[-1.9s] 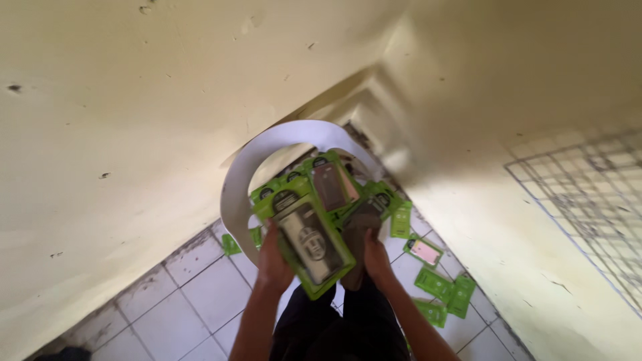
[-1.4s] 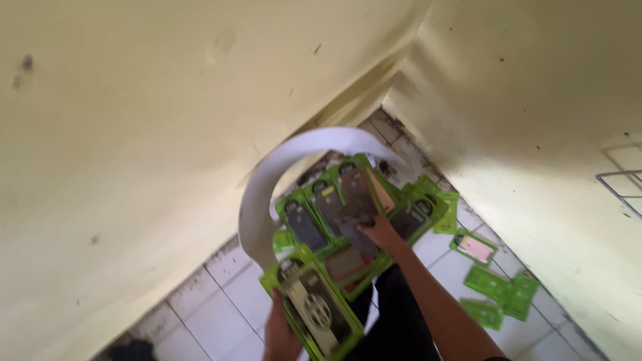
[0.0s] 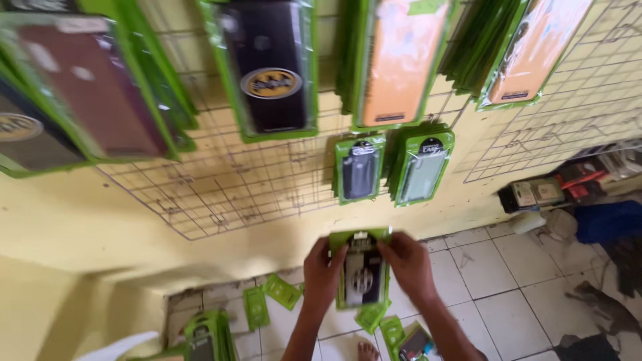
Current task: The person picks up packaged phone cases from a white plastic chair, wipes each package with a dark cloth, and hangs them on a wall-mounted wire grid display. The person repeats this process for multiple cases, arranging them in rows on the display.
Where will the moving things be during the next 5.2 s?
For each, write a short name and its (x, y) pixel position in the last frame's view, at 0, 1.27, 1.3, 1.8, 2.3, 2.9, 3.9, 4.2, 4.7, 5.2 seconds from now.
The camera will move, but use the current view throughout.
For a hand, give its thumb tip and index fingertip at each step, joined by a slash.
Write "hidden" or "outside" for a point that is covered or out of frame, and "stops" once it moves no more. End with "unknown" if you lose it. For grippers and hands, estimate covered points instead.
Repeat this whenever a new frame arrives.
packaged black-and-white crest phone case: (361, 269) (341, 187) (342, 187) (359, 167) stops
left hand: (345, 246)/(342, 243) (337, 155)/(320, 158) (339, 156)/(320, 158) (310, 238)/(290, 234) outside outside outside outside outside outside
right hand: (380, 243)/(382, 242) (346, 171)/(366, 160) (345, 173)/(368, 161) (322, 254)/(337, 225) outside/(200, 350) outside (222, 360)/(222, 358) outside/(198, 356) outside outside

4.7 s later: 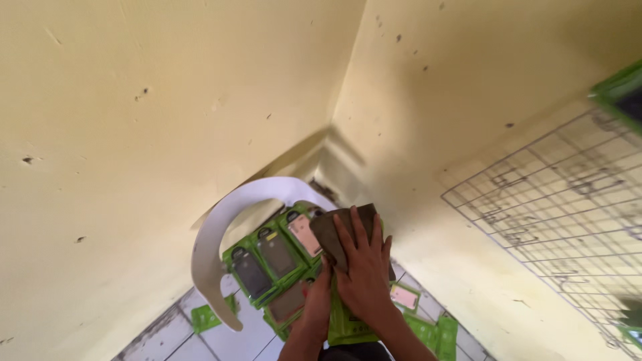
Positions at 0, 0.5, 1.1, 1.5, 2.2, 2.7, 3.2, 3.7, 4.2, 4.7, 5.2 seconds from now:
dark wiping cloth: (346, 235) (331, 261) (403, 279) (427, 259) (298, 290) (321, 307) (301, 270) (307, 261) stops
packaged red-edged smoky phone case: (351, 296) (333, 238) (359, 226) (317, 236) (289, 236) (221, 310) outside (346, 289) outside outside outside
left hand: (324, 257)/(340, 250) (307, 228)/(334, 221) (331, 230)/(305, 206) (297, 227)/(295, 210) (246, 225)/(280, 209) (180, 314)/(197, 296) (245, 356)/(258, 346) (330, 262)/(338, 267) outside outside outside
right hand: (336, 259)/(337, 218) (329, 292)/(323, 250) (403, 265)/(394, 250) (415, 272)/(418, 252) (301, 325)/(283, 273) (317, 299)/(324, 302) (317, 268)/(310, 258) (392, 283)/(387, 276) outside outside outside

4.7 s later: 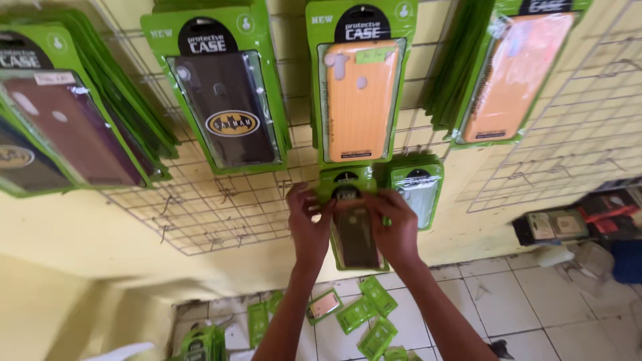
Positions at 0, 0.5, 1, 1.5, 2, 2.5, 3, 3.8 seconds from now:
packaged red-edged smoky phone case: (354, 226) (344, 213) (353, 211) hidden hidden hidden hidden hidden
left hand: (332, 205)/(315, 191) (333, 206)/(329, 181) (344, 244)/(330, 213) outside outside outside outside outside
right hand: (374, 209)/(367, 196) (360, 207)/(355, 181) (356, 256)/(369, 219) outside/(234, 335) outside outside outside/(176, 360) outside

